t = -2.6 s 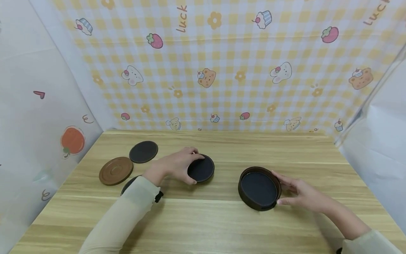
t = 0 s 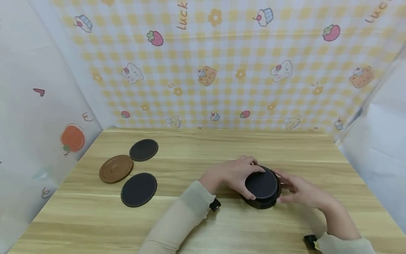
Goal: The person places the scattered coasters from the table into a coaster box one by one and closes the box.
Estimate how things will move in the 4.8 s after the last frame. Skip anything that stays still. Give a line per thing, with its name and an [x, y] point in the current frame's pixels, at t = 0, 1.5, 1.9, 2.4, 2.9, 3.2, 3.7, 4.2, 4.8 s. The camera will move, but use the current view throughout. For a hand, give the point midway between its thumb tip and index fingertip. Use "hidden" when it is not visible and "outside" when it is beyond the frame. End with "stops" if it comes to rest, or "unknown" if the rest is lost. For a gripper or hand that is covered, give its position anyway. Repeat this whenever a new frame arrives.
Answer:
dark round coaster: [139, 190] [139, 190] [139, 190] [139, 190] [139, 190] [139, 190] [139, 190] [147, 192] [147, 192]
left hand: [259, 186] [247, 179] [226, 176] [193, 172] [163, 171] [149, 172] [137, 181] [139, 184] [139, 191]

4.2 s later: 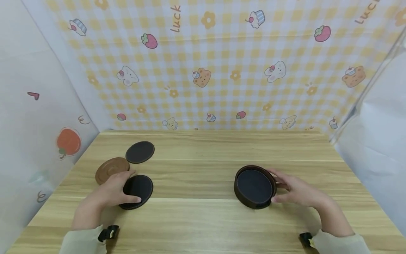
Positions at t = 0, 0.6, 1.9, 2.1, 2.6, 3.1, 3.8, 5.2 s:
dark round coaster: [136, 192] [137, 192] [140, 191] [143, 190] [150, 191] [158, 190] [175, 189] [223, 183]
left hand: [134, 186] [135, 193] [140, 193] [141, 192] [149, 193] [157, 191] [172, 190] [222, 186]

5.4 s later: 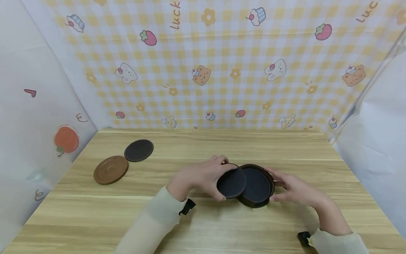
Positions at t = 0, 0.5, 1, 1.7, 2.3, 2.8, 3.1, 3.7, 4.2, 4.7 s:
dark round coaster: [232, 181] [246, 182] [255, 182] [258, 182] [253, 184] stops
left hand: [230, 184] [244, 184] [253, 185] [257, 185] [239, 180] [205, 175] [185, 171] [155, 166] [144, 155] [139, 150]

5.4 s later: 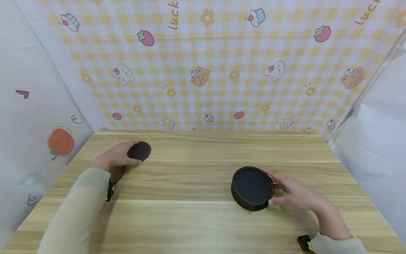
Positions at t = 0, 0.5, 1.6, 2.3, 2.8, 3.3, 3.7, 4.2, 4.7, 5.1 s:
dark round coaster: [138, 152] [140, 153] [152, 158] [164, 164] [171, 168] [180, 171] [188, 174] [200, 176] [213, 177] [221, 179]
left hand: [137, 153] [138, 154] [150, 159] [161, 165] [168, 170] [178, 174] [186, 176] [199, 178] [212, 179] [221, 182]

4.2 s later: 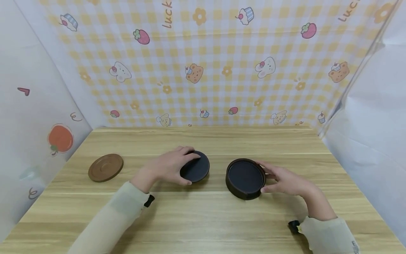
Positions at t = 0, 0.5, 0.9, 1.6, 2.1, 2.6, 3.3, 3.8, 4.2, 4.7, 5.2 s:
dark round coaster: [195, 167] [207, 167] [215, 169] [233, 170] [242, 172] [248, 173] [249, 175] [246, 176] stops
left hand: [194, 170] [206, 171] [215, 173] [232, 175] [242, 176] [247, 177] [249, 180] [243, 178] [219, 172] [181, 165] [143, 162]

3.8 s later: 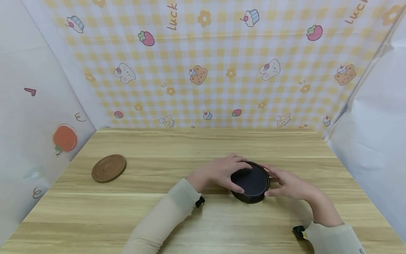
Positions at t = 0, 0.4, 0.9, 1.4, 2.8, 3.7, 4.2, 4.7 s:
brown round wooden lid: [109, 169] [109, 169] [109, 169] [109, 169] [113, 166] [115, 168] [120, 168] [126, 170]
left hand: [246, 181] [222, 174] [184, 166] [146, 163] [112, 170] [114, 172] [119, 173] [126, 174]

